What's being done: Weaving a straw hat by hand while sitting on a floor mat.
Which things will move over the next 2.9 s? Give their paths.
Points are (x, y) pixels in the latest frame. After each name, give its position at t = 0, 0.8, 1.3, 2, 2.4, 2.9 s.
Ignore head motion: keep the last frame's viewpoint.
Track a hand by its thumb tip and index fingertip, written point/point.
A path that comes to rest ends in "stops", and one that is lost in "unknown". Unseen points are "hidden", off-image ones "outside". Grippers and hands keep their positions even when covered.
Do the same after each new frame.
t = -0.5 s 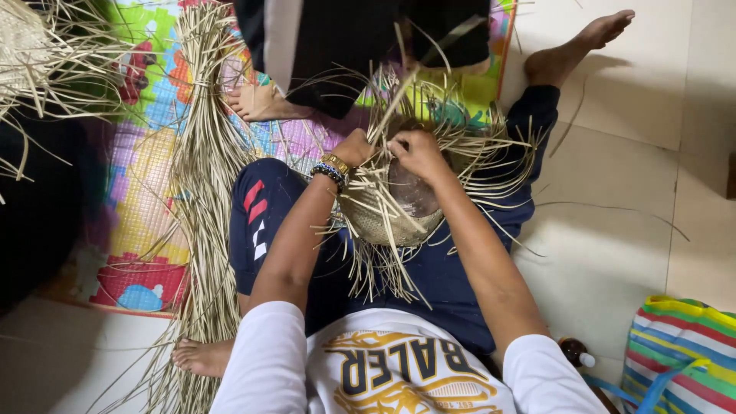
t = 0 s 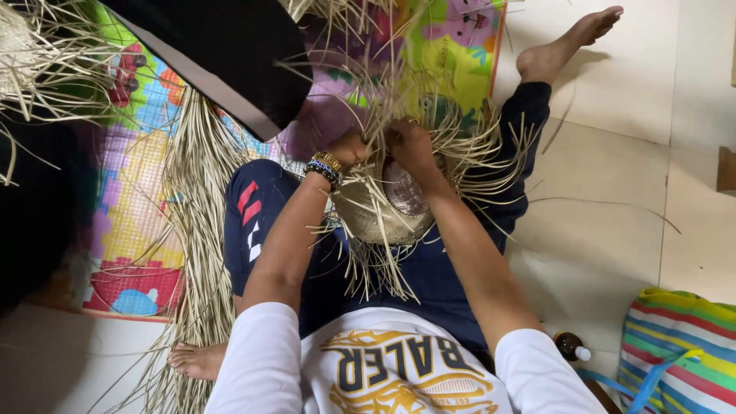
partly woven straw hat: (396, 191) (399, 191) (400, 188) (404, 189) (404, 192) (413, 199)
left hand: (376, 152)/(364, 153) (375, 151)/(370, 143) (375, 148)/(368, 148) (369, 155)/(355, 156) (358, 162)/(351, 169) (344, 173)/(324, 172)
right hand: (388, 137)/(386, 132) (395, 158)/(402, 158) (401, 97)/(397, 90) (375, 154)/(363, 158) (337, 228)/(346, 236) (348, 257)/(364, 257)

